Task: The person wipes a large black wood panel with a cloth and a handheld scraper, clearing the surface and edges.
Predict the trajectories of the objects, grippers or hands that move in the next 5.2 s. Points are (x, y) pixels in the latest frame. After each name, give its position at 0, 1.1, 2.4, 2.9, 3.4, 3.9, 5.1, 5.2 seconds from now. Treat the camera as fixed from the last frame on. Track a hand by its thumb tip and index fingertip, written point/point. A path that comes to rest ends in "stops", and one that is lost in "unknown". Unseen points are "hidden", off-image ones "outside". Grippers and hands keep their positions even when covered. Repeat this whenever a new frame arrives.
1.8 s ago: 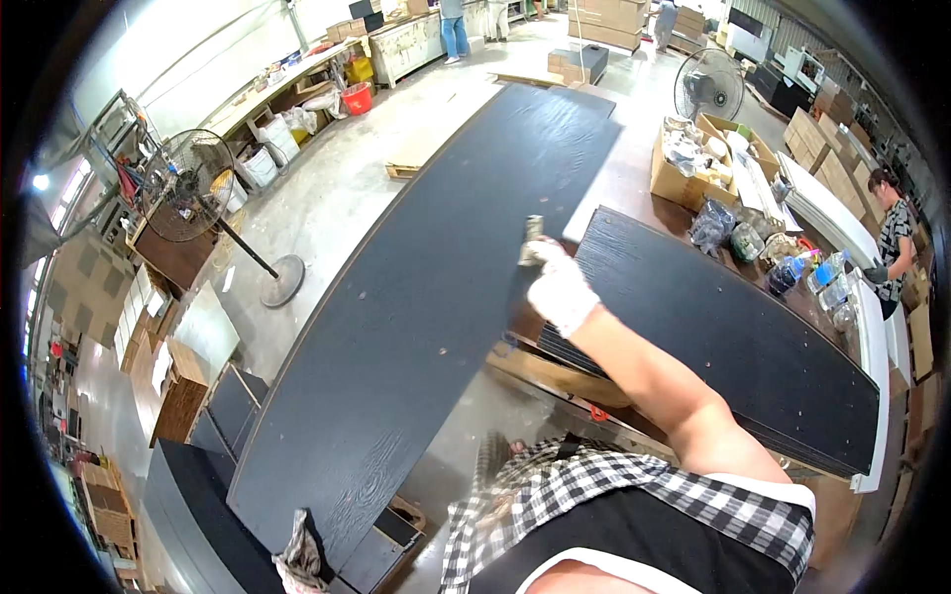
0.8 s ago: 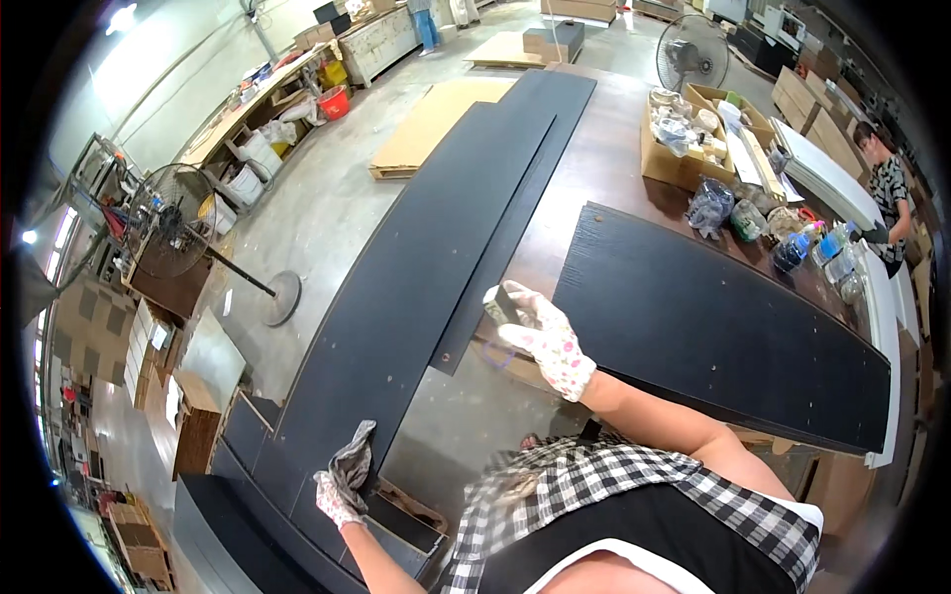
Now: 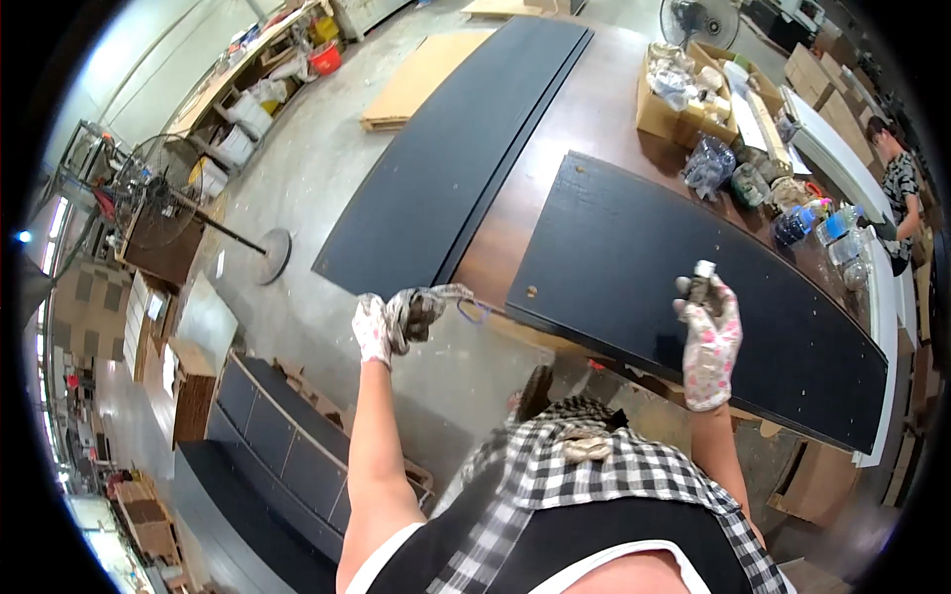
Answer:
long black wood panel: (446, 148) (567, 73) stops
gray cloth rag: (416, 312) (648, 285) (643, 286) (694, 328) (815, 387) stops
small handheld scraper: (700, 282) (633, 180) (714, 219) (755, 244) (829, 306) (870, 349) (831, 307) (820, 290)
left hand: (374, 296)/(382, 303) (623, 343)/(643, 298) (605, 330)/(635, 291) (679, 325)/(708, 291) (811, 368)/(823, 348) stops
right hand: (689, 305)/(706, 270) (637, 189)/(641, 177) (713, 226)/(717, 219) (755, 258)/(758, 247) (830, 313)/(832, 308) (870, 354)/(870, 352) (832, 318)/(832, 321) (819, 303)/(819, 295)

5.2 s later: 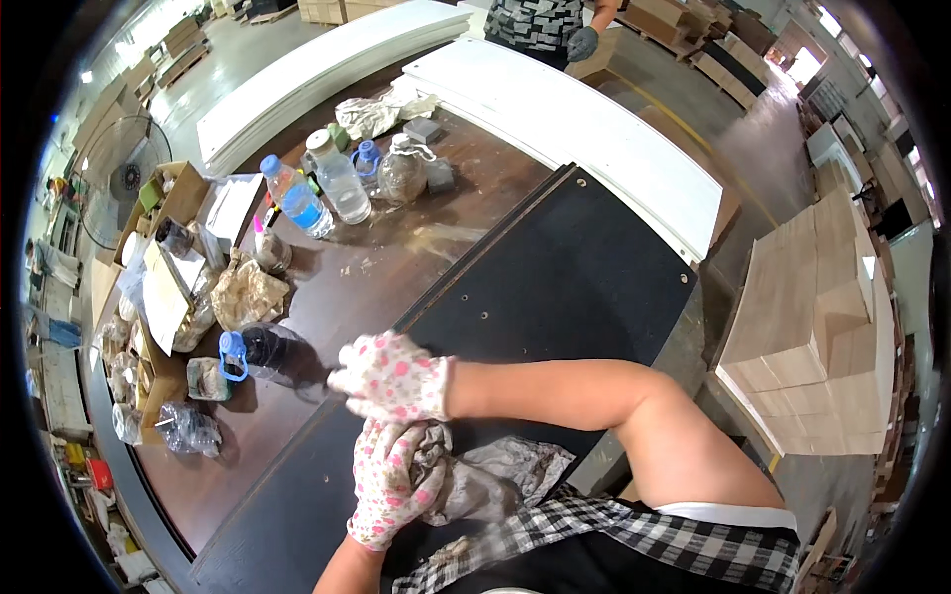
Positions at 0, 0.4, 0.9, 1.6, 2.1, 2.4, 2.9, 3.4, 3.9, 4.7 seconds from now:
gray cloth rag: (473, 475) (475, 470) (470, 469) (427, 526) outside outside outside outside (266, 585) (331, 431)
small handheld scraper: (337, 382) (585, 165) (519, 221) (397, 342) (242, 515) (206, 558) (192, 560) (211, 545) (233, 497) (461, 424)
left hand: (437, 469)/(423, 430) (437, 468)/(425, 428) (436, 468)/(422, 426) (398, 521)/(379, 490) outside/(277, 588) outside outside outside/(235, 593) (242, 579)/(226, 567) (288, 427)/(278, 425)
right hand: (351, 400)/(346, 383) (583, 173)/(585, 158) (525, 231)/(524, 218) (403, 352)/(403, 337) (251, 525)/(245, 514) (212, 563)/(207, 555) (200, 566)/(191, 559) (223, 552)/(214, 542) (247, 511)/(239, 500) (468, 446)/(467, 415)

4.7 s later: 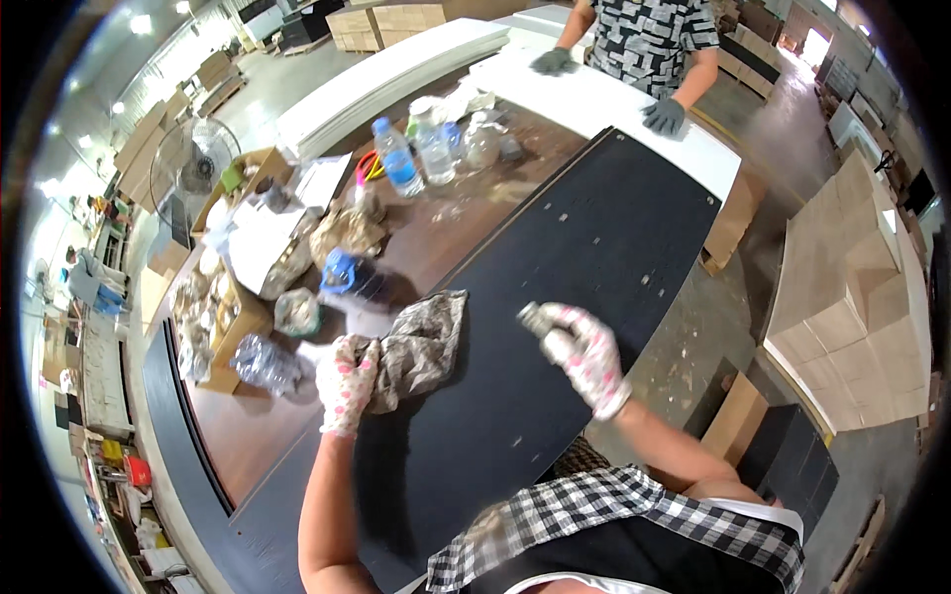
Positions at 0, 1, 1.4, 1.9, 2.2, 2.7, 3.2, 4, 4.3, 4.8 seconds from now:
gray cloth rag: (413, 349) (525, 232) (242, 513) (339, 474) (553, 274) (654, 215) (664, 183) (561, 291) (568, 291) (560, 282)
small handheld scraper: (536, 321) (657, 244) (667, 221) (659, 227) (648, 238) (738, 256) (739, 268) (594, 131) (664, 178) (689, 256)
left hand: (373, 343)/(362, 345) (488, 228)/(477, 223) (218, 514)/(208, 508) (330, 469)/(304, 443) (551, 274)/(553, 248) (651, 237)/(656, 207) (665, 187)/(665, 171) (553, 306)/(561, 272) (562, 302)/(563, 268) (556, 291)/(555, 257)
right hand: (543, 339)/(541, 314) (661, 252)/(656, 233) (669, 221)/(664, 208) (663, 228)/(660, 213) (653, 246)/(651, 226) (744, 266)/(747, 255) (742, 277)/(746, 264) (601, 138)/(590, 127) (674, 184)/(663, 169) (695, 268)/(695, 246)

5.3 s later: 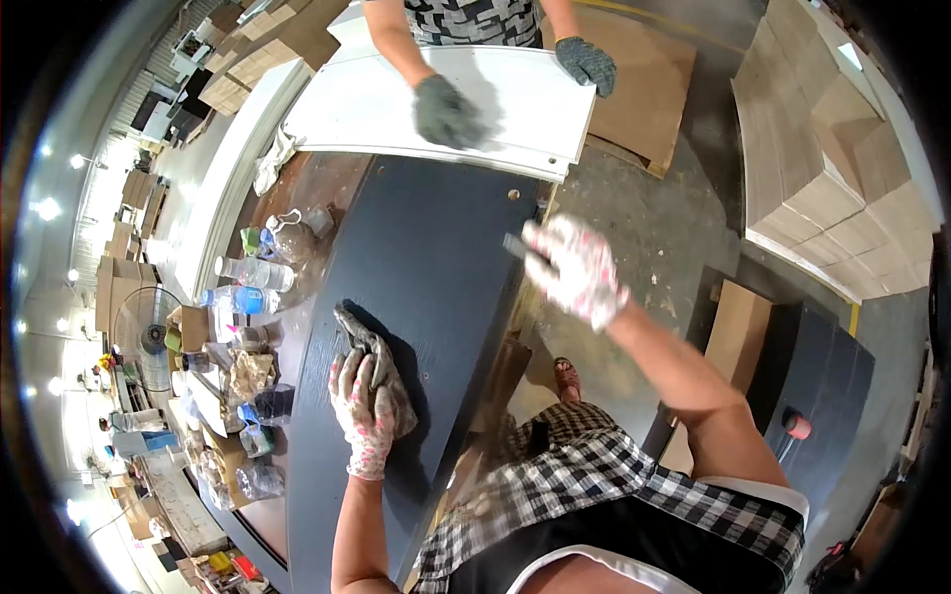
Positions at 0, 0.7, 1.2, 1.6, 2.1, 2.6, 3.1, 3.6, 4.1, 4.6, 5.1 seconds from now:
gray cloth rag: (383, 374) (381, 365) (369, 416) (347, 472) (337, 488) (326, 528) (322, 539) (325, 563) stops
small handheld scraper: (519, 247) (491, 399) (493, 316) (443, 452) (435, 469) (423, 512) (413, 546) (408, 557) (404, 566) (400, 574) (406, 559)
left hand: (384, 389)/(370, 359) (393, 389)/(370, 356) (380, 441)/(359, 415) (356, 487)/(334, 468) (351, 504)/(326, 488) (336, 535)/(312, 522) (336, 550)/(313, 537) (340, 573)/(319, 561) stops
right hand: (528, 262)/(528, 235) (496, 399)/(485, 377) (501, 333)/(504, 310) (453, 468)/(457, 461) (446, 486)/(452, 478) (419, 561)/(417, 555) (418, 547)/(411, 546) (407, 593)/(399, 590) outside (413, 585)/(411, 579) (417, 564)/(410, 560)

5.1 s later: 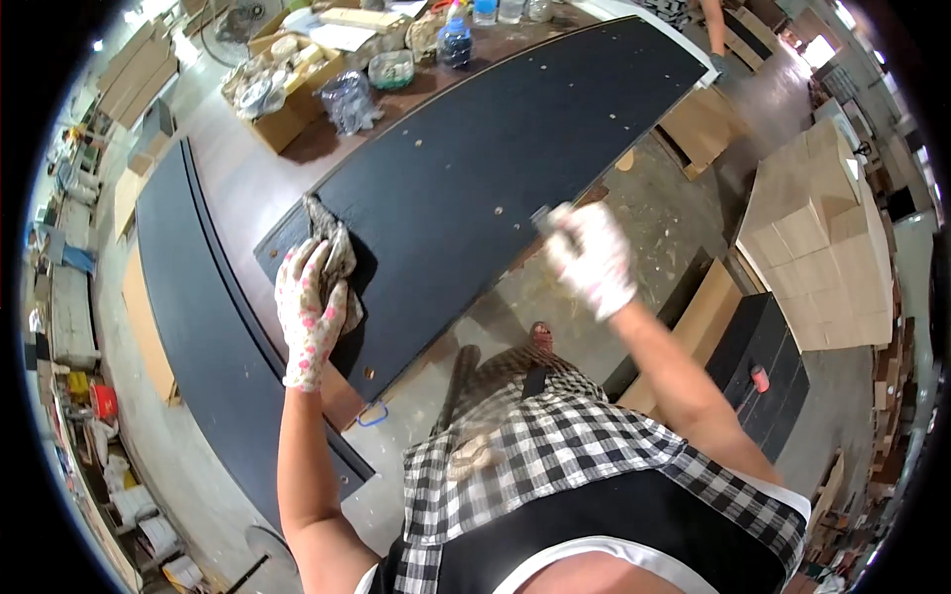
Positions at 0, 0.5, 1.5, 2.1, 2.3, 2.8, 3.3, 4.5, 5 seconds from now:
long black wood panel: (475, 178) (475, 178) (475, 178) (475, 178) (475, 178) (475, 178) (475, 178) (504, 229) (507, 223)
gray cloth rag: (337, 260) (352, 267) (591, 100) (712, 74) (712, 84) (564, 203) (467, 232) (621, 333) (613, 362)
small handheld scraper: (545, 223) (509, 261) (725, 80) (745, 214) (749, 175) (648, 69) (514, 89) (493, 70) (559, 371)
left hand: (337, 286)/(324, 245) (346, 300)/(340, 249) (594, 126)/(589, 89) (711, 75)/(708, 60) (707, 109)/(713, 85) (581, 265)/(556, 221) (468, 276)/(442, 223) (579, 321)/(604, 334) (593, 338)/(580, 324)
right hand: (555, 237)/(558, 220) (523, 274)/(522, 247) (721, 79)/(725, 77) (744, 216)/(746, 209) (749, 180)/(752, 168) (653, 80)/(648, 59) (522, 88)/(505, 76) (503, 72)/(479, 53) (585, 355)/(554, 364)

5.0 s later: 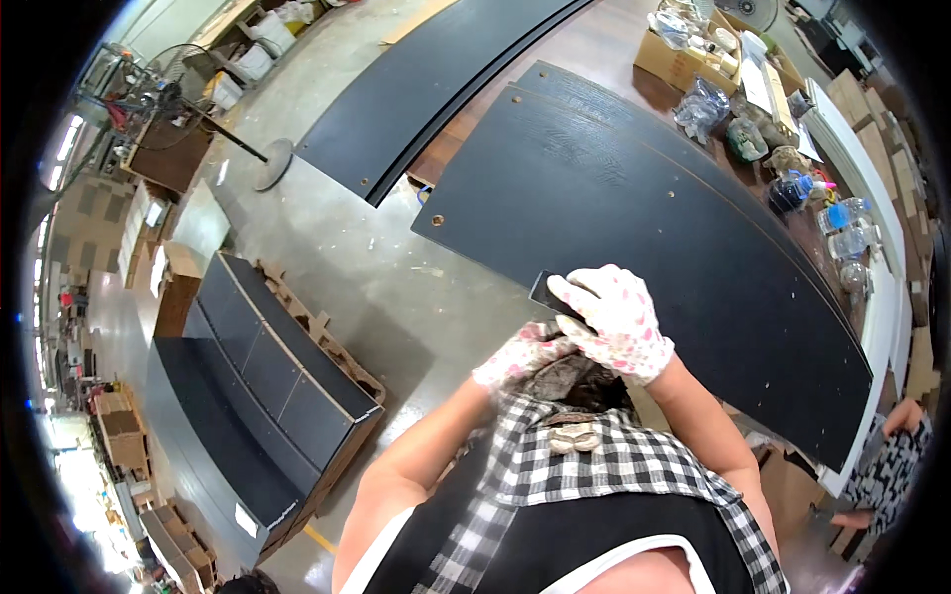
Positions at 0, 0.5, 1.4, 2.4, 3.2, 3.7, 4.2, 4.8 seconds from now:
long black wood panel: (654, 267) (675, 254) (677, 268) (783, 216) (692, 282) stops
gray cloth rag: (557, 371) (495, 362) (673, 388) (818, 107) (743, 189) (740, 266) (821, 377) (833, 413)
small handheld scraper: (551, 293) (434, 243) (680, 423) (768, 450) (784, 432) (818, 412) (805, 476) (765, 529)
left hand: (578, 341)/(586, 334) (500, 338)/(509, 338) (677, 381)/(720, 364) (833, 132)/(830, 117) (755, 203)/(757, 201) (734, 267)/(759, 250) (816, 378)/(834, 371) (828, 417)/(847, 409)
right hand: (567, 319)/(558, 283) (448, 270)/(432, 237) (670, 437)/(690, 414) (761, 470)/(774, 442) (780, 445)/(790, 425) (816, 416)/(825, 409) (803, 486)/(808, 475) (760, 537)/(765, 533)

